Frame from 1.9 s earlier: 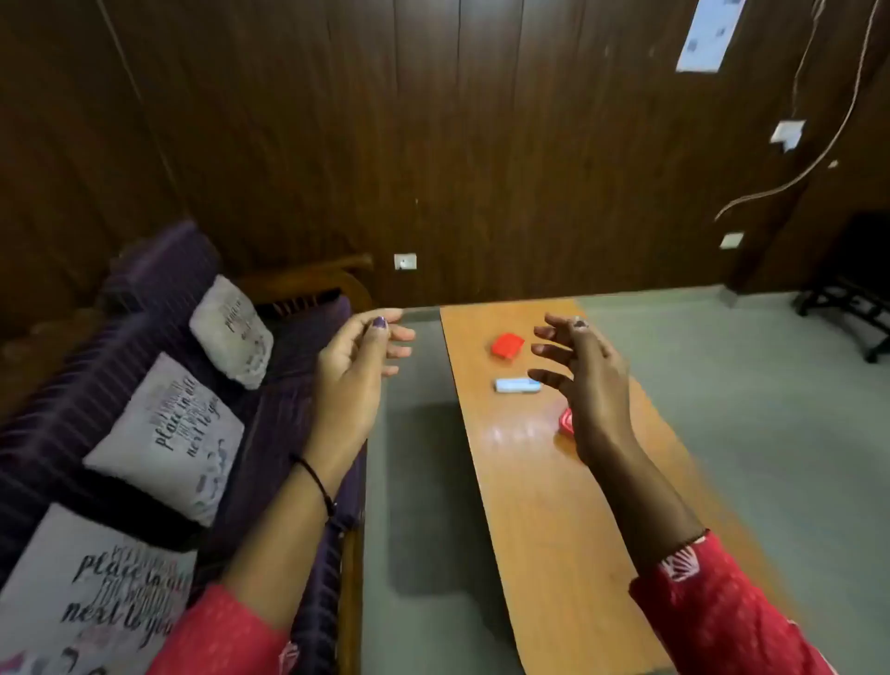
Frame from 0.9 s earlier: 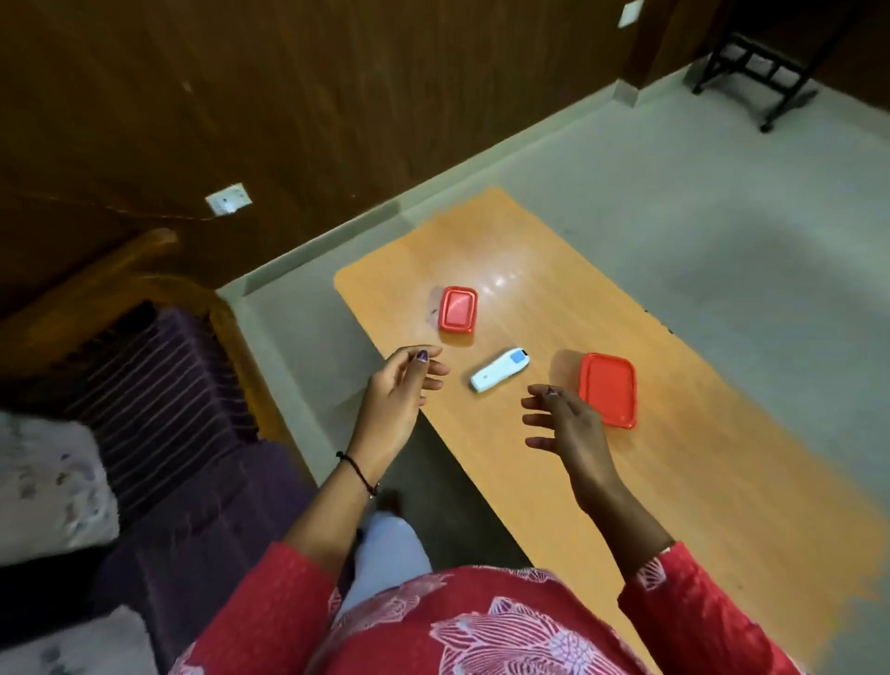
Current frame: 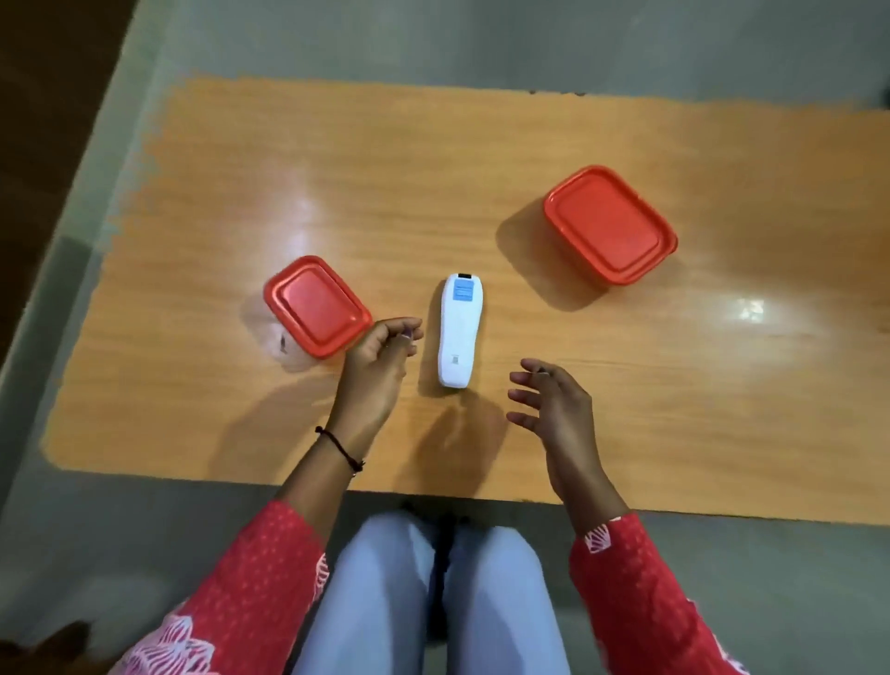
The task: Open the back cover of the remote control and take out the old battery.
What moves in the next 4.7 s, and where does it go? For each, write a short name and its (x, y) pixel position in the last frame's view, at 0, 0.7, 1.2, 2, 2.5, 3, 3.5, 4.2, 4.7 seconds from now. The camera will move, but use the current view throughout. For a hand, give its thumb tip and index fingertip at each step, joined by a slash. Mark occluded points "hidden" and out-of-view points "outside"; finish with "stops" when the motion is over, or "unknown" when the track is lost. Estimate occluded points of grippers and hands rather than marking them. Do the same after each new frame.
white remote control: (459, 330) (459, 330) (459, 333) (472, 377) (478, 375) (464, 375) (464, 394) (464, 385) (462, 348)
white battery cover: (455, 363) (455, 363) (459, 363) (480, 347) (482, 340) (481, 345) (495, 372) (553, 361) (569, 368)
blue battery: hidden hidden hidden hidden hidden hidden hidden (491, 370) (476, 381)
left hand: (405, 334)/(419, 321) (406, 439)/(411, 412) (423, 348)/(425, 327) (479, 406)/(472, 367) (492, 400)/(478, 369) (470, 393)/(470, 359) (475, 408)/(482, 387) (470, 403)/(475, 373) (447, 367)/(442, 333)
right hand: (538, 373)/(519, 363) (488, 431)/(494, 407) (436, 368)/(477, 327) (477, 372)/(483, 334) (478, 360)/(475, 339) (508, 373)/(514, 313) (497, 382)/(479, 354) (528, 368)/(548, 312) (453, 395)/(482, 377)

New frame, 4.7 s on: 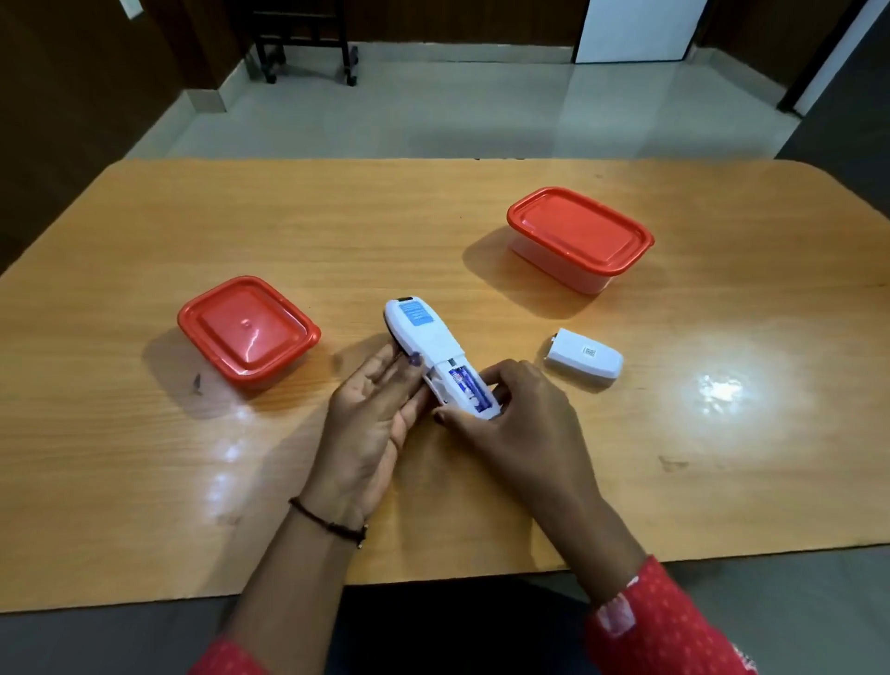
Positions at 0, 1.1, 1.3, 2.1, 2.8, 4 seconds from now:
white remote control: (441, 358) (429, 379) (430, 379) (429, 382) (437, 383) (422, 378)
blue battery: (476, 385) (453, 406) (451, 406) (452, 408) (540, 381) (542, 400)
blue battery: (466, 390) (442, 408) stops
left hand: (424, 364)/(414, 337) (472, 441)/(431, 340) (468, 436)/(430, 339) (470, 436)/(431, 340) (472, 445)/(426, 338) (461, 451)/(430, 346)
right hand: (436, 407)/(474, 383) (450, 379)/(444, 378) (450, 374)/(448, 381) (449, 368)/(446, 381) (524, 377)/(519, 369) (445, 387)/(445, 408)

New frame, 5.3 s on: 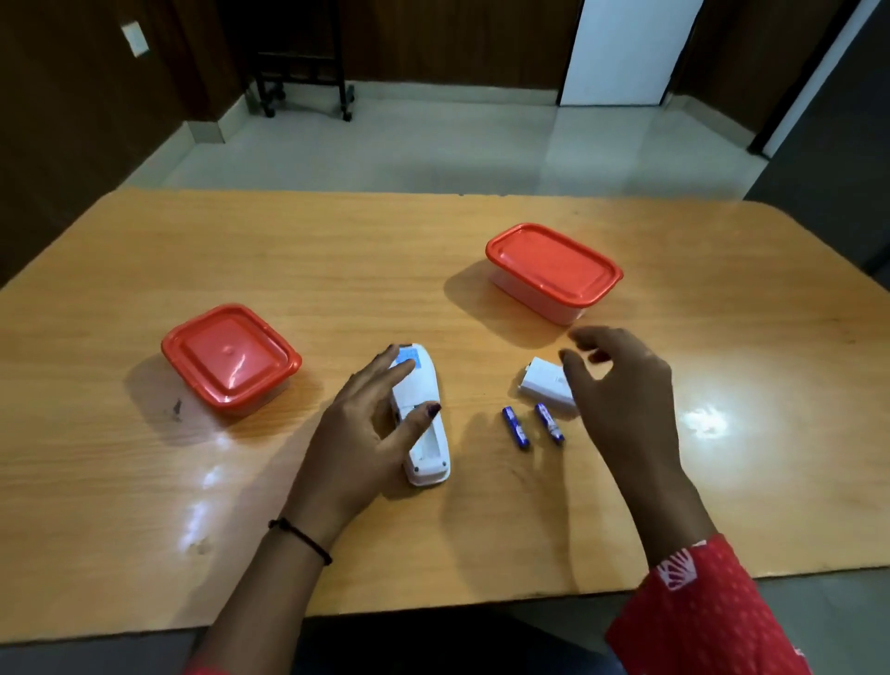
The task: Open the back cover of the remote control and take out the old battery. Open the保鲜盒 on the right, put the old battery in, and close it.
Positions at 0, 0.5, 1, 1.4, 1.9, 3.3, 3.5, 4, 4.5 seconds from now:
large clear plastic container: (545, 291) (545, 273) (445, 550) outside outside (765, 556) (761, 503) (723, 486) (723, 486)
large red lid: (553, 264) (565, 244) (493, 420) outside outside (823, 439) (822, 442) (866, 464) (845, 465)
left hand: (440, 411)/(417, 360) (494, 329)/(484, 291) (405, 396)/(526, 395) outside unknown
right hand: (570, 354)/(571, 332) (571, 296)/(568, 265) outside/(469, 565) unknown

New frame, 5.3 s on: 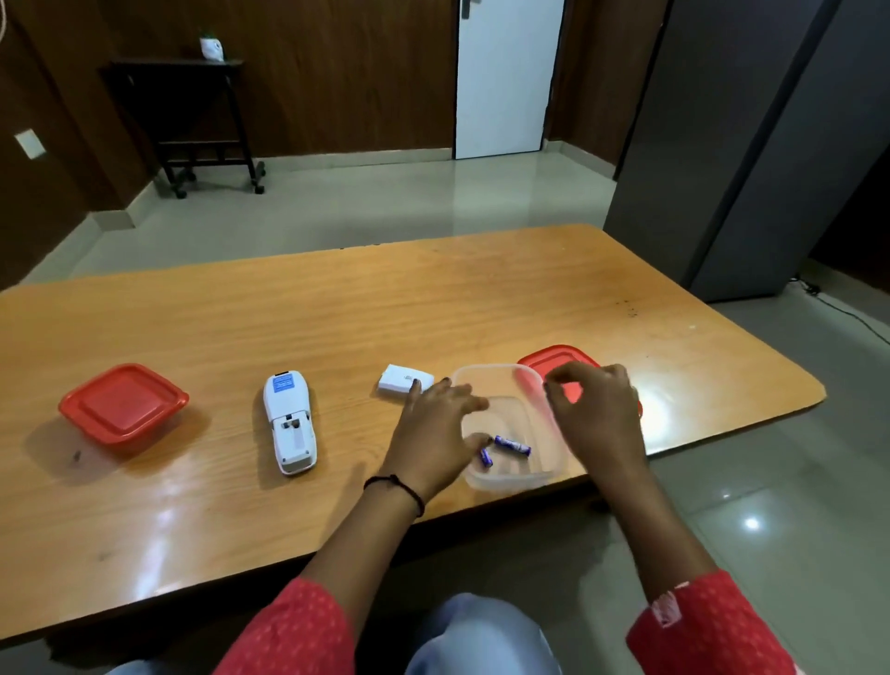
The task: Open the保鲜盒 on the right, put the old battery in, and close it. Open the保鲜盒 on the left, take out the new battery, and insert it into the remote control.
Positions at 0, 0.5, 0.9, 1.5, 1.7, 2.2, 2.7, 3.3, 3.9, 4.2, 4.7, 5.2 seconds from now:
large clear plastic container: (508, 426) (507, 428) (500, 441) (504, 442) (505, 441) (464, 468) (485, 540) (519, 418) (574, 246) (572, 232) (565, 237) (565, 237)
large red lid: (570, 373) (572, 374) (503, 418) (504, 417) (505, 417) (464, 450) (485, 520) (518, 389) (575, 228) (573, 213) (567, 221) (567, 221)
left hand: (490, 427)/(488, 391) (469, 441)/(452, 413) (462, 444)/(463, 425) (465, 444)/(464, 441) (464, 444)/(462, 440) (404, 351)/(434, 381) (446, 394)/(471, 423) (453, 374)/(460, 357) (560, 231)/(545, 232) (564, 219)/(553, 222) (546, 217)/(538, 212) (423, 292)/(432, 274)
right hand: (551, 377)/(550, 363) (600, 368)/(620, 335) (480, 481)/(477, 458) (563, 403)/(543, 420) (567, 412)/(547, 448) (547, 422)/(508, 447) (540, 377)/(546, 470) (601, 411)/(584, 402) (616, 230)/(606, 231) (605, 215)/(603, 211) (617, 220)/(619, 216) (540, 276)/(520, 265)

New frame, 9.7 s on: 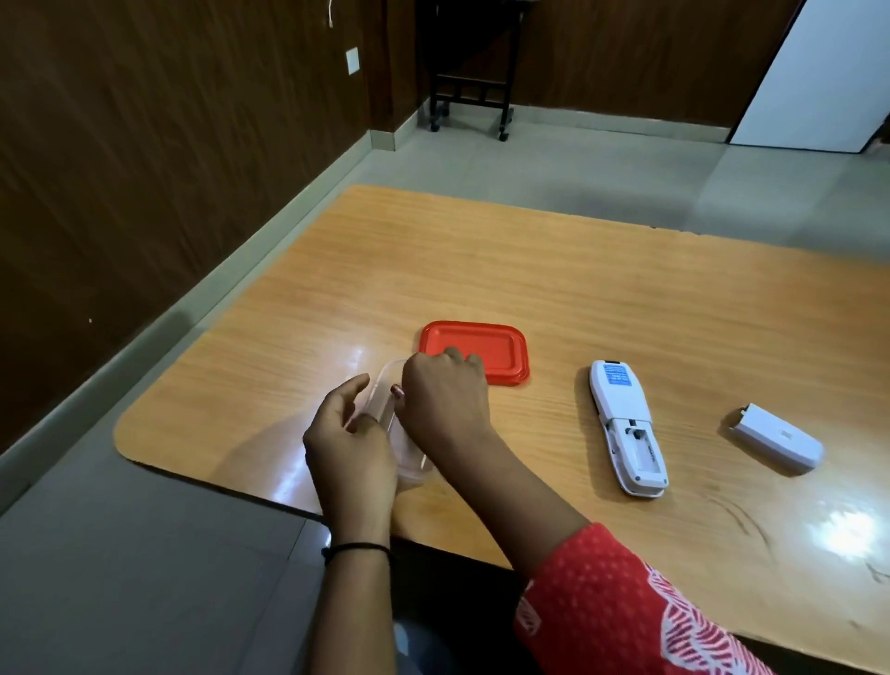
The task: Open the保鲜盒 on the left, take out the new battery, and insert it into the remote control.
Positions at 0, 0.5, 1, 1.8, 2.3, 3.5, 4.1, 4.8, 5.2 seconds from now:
white remote control: (629, 427) (629, 427) (634, 426) (641, 427) (638, 429) (635, 423) (639, 423) (641, 425) (653, 429)
red battery: (510, 393) (695, 388) (646, 435) (635, 450) stops
red battery: (429, 391) (429, 391) (429, 391) (429, 391) (429, 391) (653, 446) (649, 445) (658, 450) (665, 453)
left hand: (364, 413)/(370, 372) (619, 443)/(616, 387) (663, 488)/(625, 391) (660, 488)/(621, 395) (378, 400)/(361, 379) (671, 491)/(623, 394) (669, 489)/(626, 402) (655, 484)/(630, 402) (640, 434)/(641, 371)
right hand: (403, 379)/(411, 380) (707, 393)/(720, 375) (652, 410)/(648, 406) (695, 419)/(648, 413) (456, 392)/(448, 373) (685, 465)/(647, 438) (658, 454)/(633, 445) (652, 462)/(670, 455) (752, 458)/(798, 409)

